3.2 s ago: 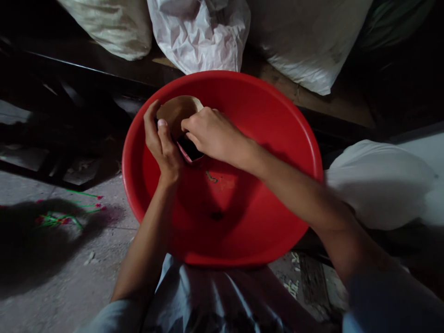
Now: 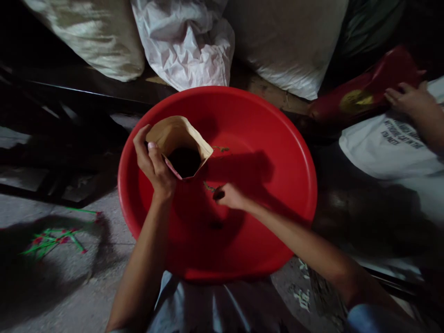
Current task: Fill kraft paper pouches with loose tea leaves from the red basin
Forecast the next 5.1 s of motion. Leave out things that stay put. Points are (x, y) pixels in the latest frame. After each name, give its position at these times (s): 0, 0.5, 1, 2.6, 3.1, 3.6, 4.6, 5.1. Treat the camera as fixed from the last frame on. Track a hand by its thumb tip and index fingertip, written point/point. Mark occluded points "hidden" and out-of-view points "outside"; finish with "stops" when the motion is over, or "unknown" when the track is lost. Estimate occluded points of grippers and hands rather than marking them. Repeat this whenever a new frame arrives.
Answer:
right hand: (218, 200)/(213, 200) (191, 143)/(182, 145) (188, 147)/(178, 152) (214, 204)/(215, 198) (200, 217)/(200, 209) (209, 230)/(211, 226) (201, 232)/(199, 227) (192, 172)/(187, 176)

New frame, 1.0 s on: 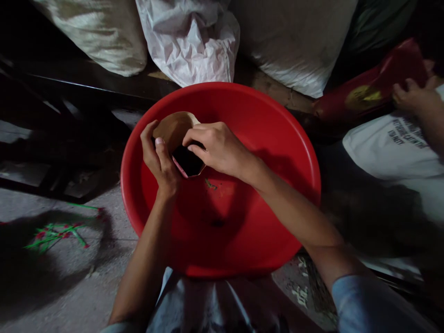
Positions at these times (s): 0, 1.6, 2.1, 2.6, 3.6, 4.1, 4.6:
right hand: (192, 144)/(182, 148) (217, 202)/(218, 196) (202, 215)/(202, 206) (211, 227)/(213, 223) (202, 229)/(200, 224) (197, 169)/(192, 173) (186, 135)/(179, 137)

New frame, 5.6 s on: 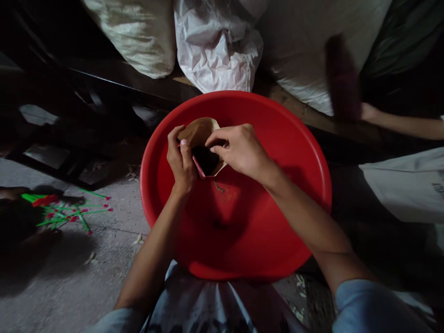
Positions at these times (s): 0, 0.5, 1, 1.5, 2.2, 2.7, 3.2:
right hand: (208, 144)/(205, 146) (242, 151)/(231, 144) (217, 216)/(210, 204) (203, 217)/(197, 208) (196, 225)/(188, 210) unknown

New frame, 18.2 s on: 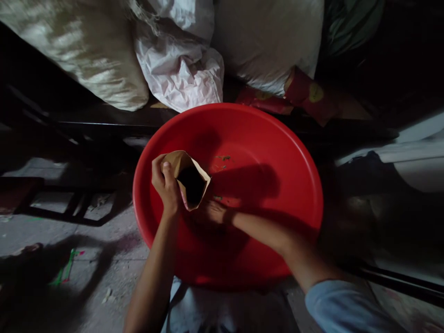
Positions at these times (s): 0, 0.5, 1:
right hand: (202, 221)/(197, 211) (211, 227)/(211, 232) unknown

